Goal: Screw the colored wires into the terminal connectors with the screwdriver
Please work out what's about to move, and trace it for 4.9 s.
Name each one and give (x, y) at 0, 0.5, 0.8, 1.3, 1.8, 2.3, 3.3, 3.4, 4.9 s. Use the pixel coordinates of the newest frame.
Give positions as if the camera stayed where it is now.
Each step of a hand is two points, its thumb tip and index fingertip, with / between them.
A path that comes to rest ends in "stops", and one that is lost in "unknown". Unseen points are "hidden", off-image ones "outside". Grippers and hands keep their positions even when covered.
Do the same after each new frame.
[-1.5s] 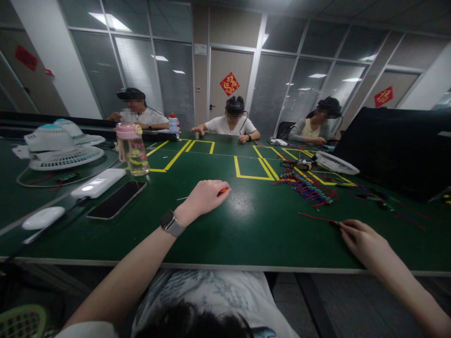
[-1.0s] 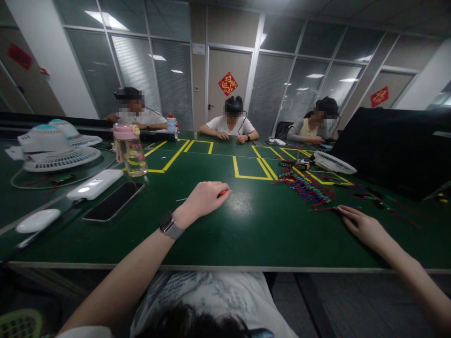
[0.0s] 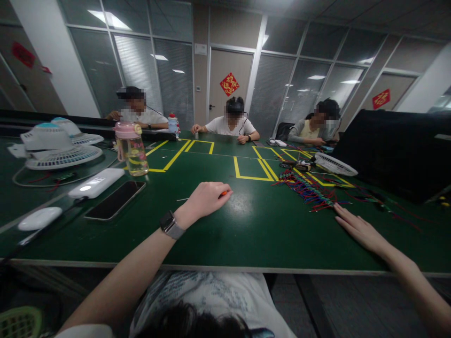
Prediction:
orange and black screwdriver: (223, 194) (223, 195) (223, 194) (224, 194) (224, 194) (224, 195) (224, 196) (225, 194) (216, 184)
terminal connector with colored wires: hidden hidden hidden (283, 180) (281, 180) (279, 180) (256, 175) (247, 179) (222, 213)
left hand: (231, 193)/(229, 195) (231, 193)/(229, 196) (231, 193)/(229, 196) (231, 194)/(229, 196) (230, 194)/(229, 196) (231, 194)/(229, 196) (231, 194)/(229, 197) (231, 193)/(230, 194) (219, 168)/(215, 165)
right hand: (338, 219)/(332, 207) (338, 219)/(333, 205) (338, 217)/(337, 201) (322, 184)/(318, 180) (287, 177)/(280, 177) (284, 179)/(278, 180) (260, 180)/(255, 174) (251, 184)/(246, 177) (224, 216)/(218, 207)

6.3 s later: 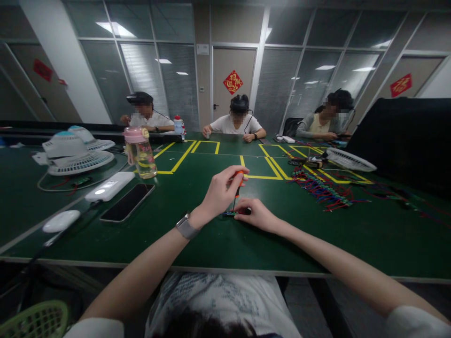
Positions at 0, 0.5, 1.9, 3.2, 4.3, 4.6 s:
left hand: (244, 176)/(250, 175) (246, 173)/(255, 171) (242, 174)/(243, 172) (235, 169)/(241, 169) (241, 174)/(243, 170) (236, 171)/(244, 164)

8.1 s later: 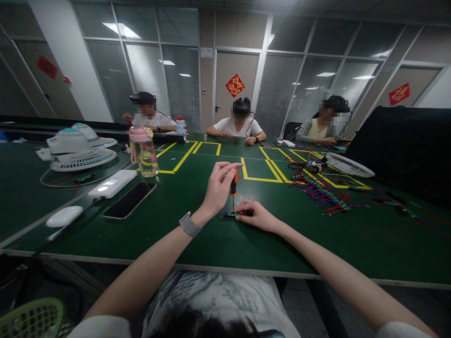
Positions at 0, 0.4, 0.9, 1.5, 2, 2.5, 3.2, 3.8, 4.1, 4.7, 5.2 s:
left hand: (234, 170)/(242, 167) (241, 174)/(244, 169) (236, 170)/(242, 164) (234, 170)/(243, 164) (235, 171)/(244, 167) (242, 175)/(245, 170) (239, 174)/(244, 168) (239, 174)/(244, 169) (236, 170)/(241, 163) (237, 171)/(243, 164) (242, 175)/(243, 171)

